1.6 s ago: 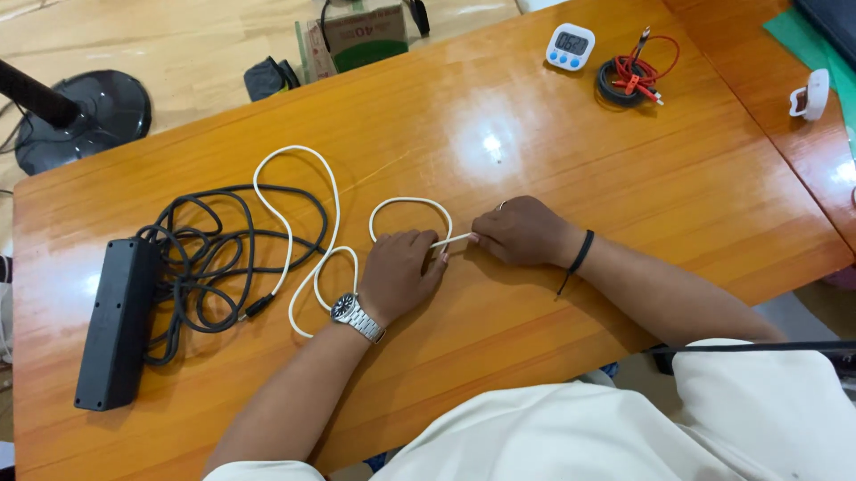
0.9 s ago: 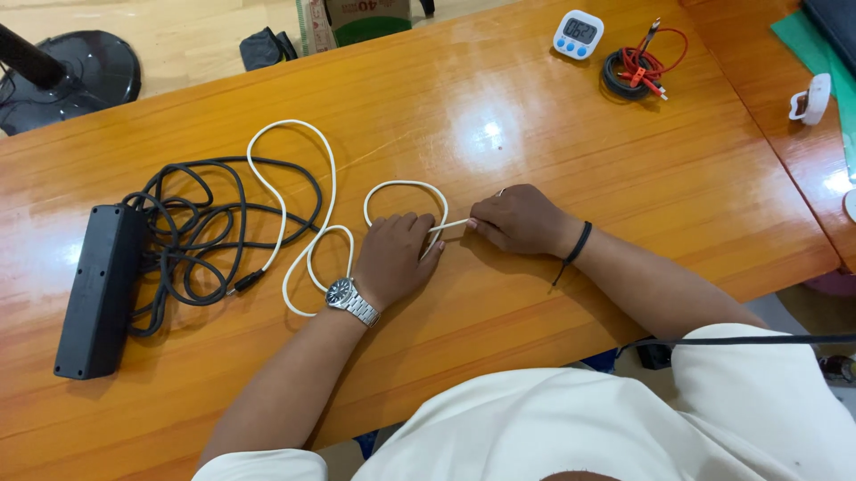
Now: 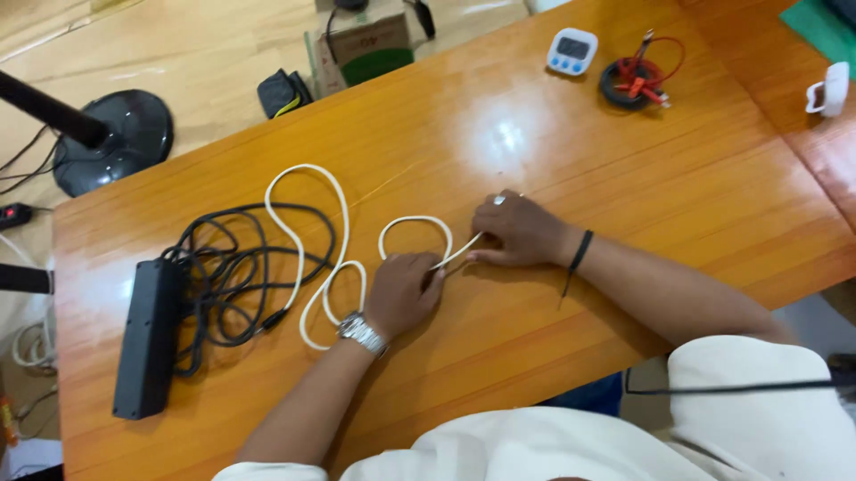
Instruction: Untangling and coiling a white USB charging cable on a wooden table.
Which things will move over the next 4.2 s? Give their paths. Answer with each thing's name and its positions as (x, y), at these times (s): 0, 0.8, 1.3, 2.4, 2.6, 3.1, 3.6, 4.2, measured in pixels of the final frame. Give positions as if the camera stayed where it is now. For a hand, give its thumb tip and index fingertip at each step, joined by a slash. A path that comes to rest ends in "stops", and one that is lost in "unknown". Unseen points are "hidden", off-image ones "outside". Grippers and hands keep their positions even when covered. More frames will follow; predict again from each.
white USB charging cable: (345, 257) (340, 246) (343, 257) (336, 275) (332, 273) (383, 229) (357, 267) (346, 272)
left hand: (444, 270)/(441, 263) (439, 270)/(437, 259) (424, 259)/(424, 239) (462, 276)/(461, 240) (451, 270)/(438, 262) (382, 237)/(376, 231) (443, 271)/(449, 265) (462, 288)/(460, 276)
right hand: (472, 259)/(485, 237) (468, 244)/(480, 235) (469, 249)/(482, 239) (463, 267)/(467, 287) (467, 261)/(481, 280) (590, 107)/(594, 138) (512, 179)/(511, 199) (463, 259)/(465, 268)

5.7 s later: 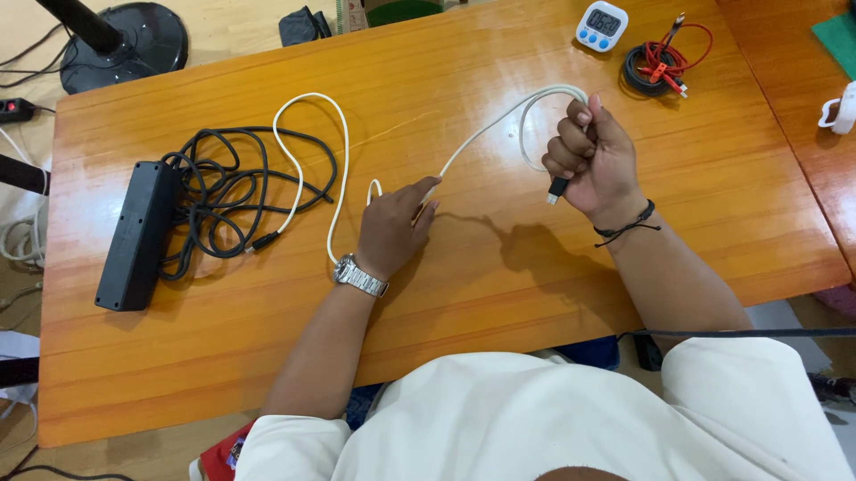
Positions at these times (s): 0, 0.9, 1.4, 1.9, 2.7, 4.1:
white USB charging cable: (377, 187) (348, 201) (344, 192) (371, 136) (339, 188) (308, 201)
left hand: (435, 201)/(436, 177) (470, 243)/(478, 233) (471, 247)/(478, 240) (355, 168)/(347, 179) (464, 220)/(468, 190) (439, 209)/(443, 199)
right hand: (600, 95)/(588, 125) (524, 148)/(503, 169) (484, 183)/(464, 200) (515, 155)/(507, 168) (469, 219)/(462, 212) (471, 214)/(470, 198)

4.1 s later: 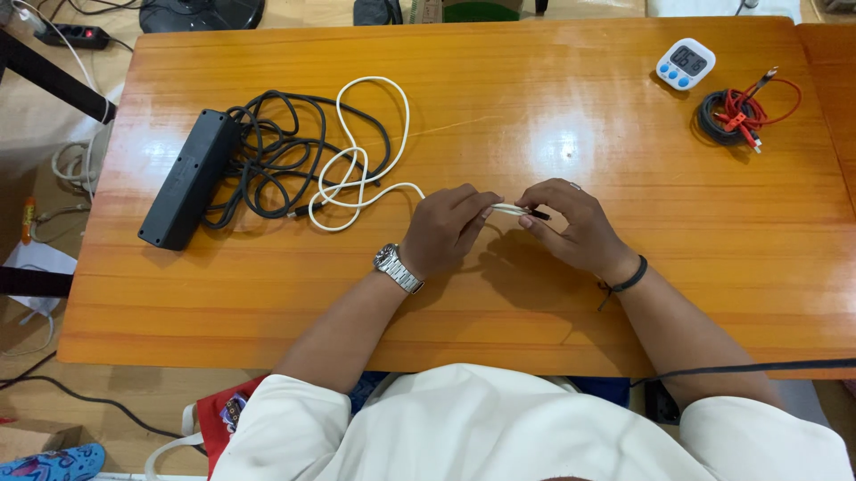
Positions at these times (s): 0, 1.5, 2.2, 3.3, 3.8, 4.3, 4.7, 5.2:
white USB charging cable: (364, 176) (371, 172) (372, 171) (381, 171) (382, 172) (383, 171) (381, 167) (374, 173)
left hand: (491, 210)/(496, 200) (490, 205)/(493, 186) (482, 193)/(481, 187) (470, 182)/(468, 178) (468, 182)/(466, 176) (448, 172)/(447, 167) (506, 235)/(516, 207) (518, 243)/(524, 216)
right hand: (520, 221)/(522, 204) (525, 224)/(526, 214) (528, 222)/(528, 210) (541, 220)/(522, 204) (517, 231)/(517, 222) (532, 213)/(536, 215) (537, 204)/(548, 203) (510, 246)/(518, 236)

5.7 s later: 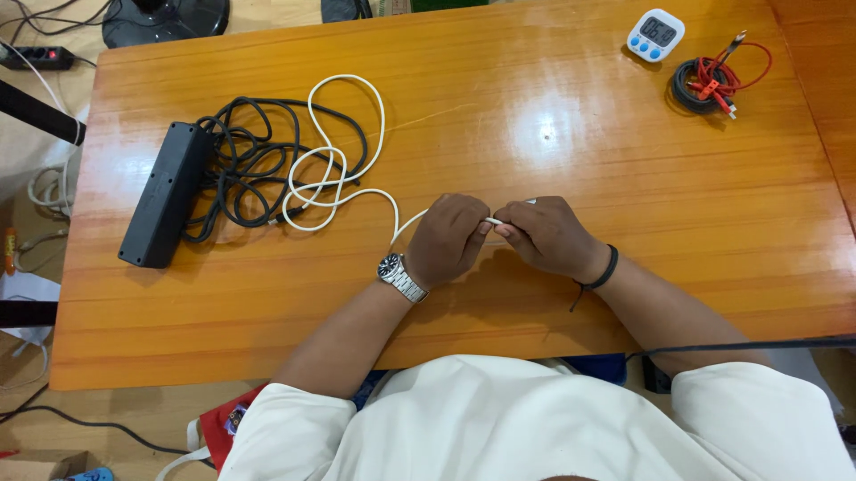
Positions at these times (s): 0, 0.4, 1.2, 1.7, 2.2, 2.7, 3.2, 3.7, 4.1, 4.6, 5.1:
white USB charging cable: (348, 179) (346, 177) (347, 179) (344, 178) (346, 176) (346, 176) (347, 182) (351, 179) (352, 175) (358, 177) (368, 175)
left hand: (489, 222)/(486, 217) (487, 218)/(479, 221) (491, 220)/(479, 219) (485, 214)/(479, 208) (482, 206)/(482, 193) (485, 213)/(482, 207) (483, 213)/(485, 211) (485, 215)/(502, 193) (486, 209)/(494, 199) (496, 217)/(498, 215) (484, 212)/(490, 221)
right hand: (495, 227)/(496, 222) (488, 235)/(491, 222) (492, 228)/(494, 215) (493, 221)/(494, 202) (498, 214)/(496, 195) (495, 217)/(493, 198) (502, 220)/(498, 212) (499, 222)/(499, 212) (507, 213)/(507, 202) (509, 203)/(514, 193) (502, 208)/(500, 201)

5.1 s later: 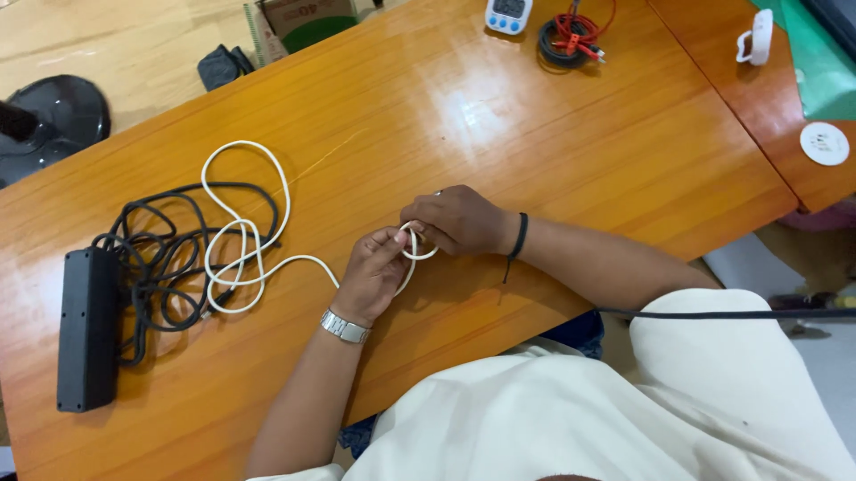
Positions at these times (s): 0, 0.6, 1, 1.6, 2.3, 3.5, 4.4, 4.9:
white USB charging cable: (267, 240) (270, 236) (261, 237) (261, 247) (251, 253) (263, 240) (258, 234) (260, 230)
left hand: (400, 234)/(409, 241) (402, 235)/(420, 243) (398, 238)/(412, 241) (406, 235)/(391, 221) (394, 234)/(386, 231) (382, 225)/(385, 225) (400, 237)/(388, 212) (387, 228)/(378, 220)
right hand: (411, 228)/(407, 222) (413, 251)/(410, 229) (414, 243)/(399, 232) (418, 218)/(410, 206) (407, 240)/(404, 218) (410, 232)/(389, 210) (399, 229)/(384, 197) (396, 236)/(380, 215)

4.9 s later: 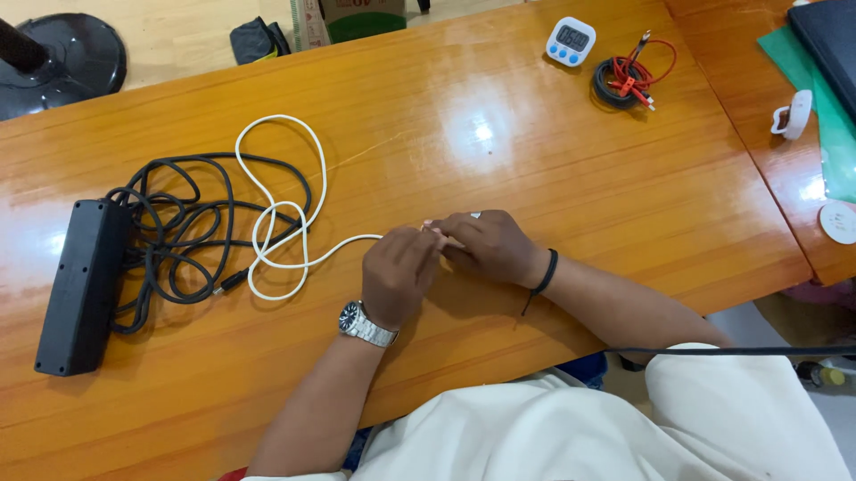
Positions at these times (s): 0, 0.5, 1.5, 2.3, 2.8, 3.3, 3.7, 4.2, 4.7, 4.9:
white USB charging cable: (305, 222) (323, 217) (318, 218) (329, 228) (369, 226) (363, 202) (381, 194) (384, 200) (417, 183) (411, 187)
left hand: (439, 242)/(433, 232) (385, 213)/(381, 200) (444, 256)/(456, 220) (433, 253)/(418, 242) (363, 228)/(367, 230) (281, 206)/(303, 217) (341, 209)/(338, 186) (393, 221)/(369, 182) (467, 262)/(454, 231) (459, 255)/(445, 231)
right hand: (440, 250)/(430, 227) (448, 227)/(441, 214) (453, 245)/(442, 231) (447, 248)/(440, 239) (440, 250)/(441, 235) (463, 207)/(465, 197) (473, 195)/(469, 203) (473, 194)/(468, 205) (469, 200)/(457, 206) (460, 212)/(448, 213)

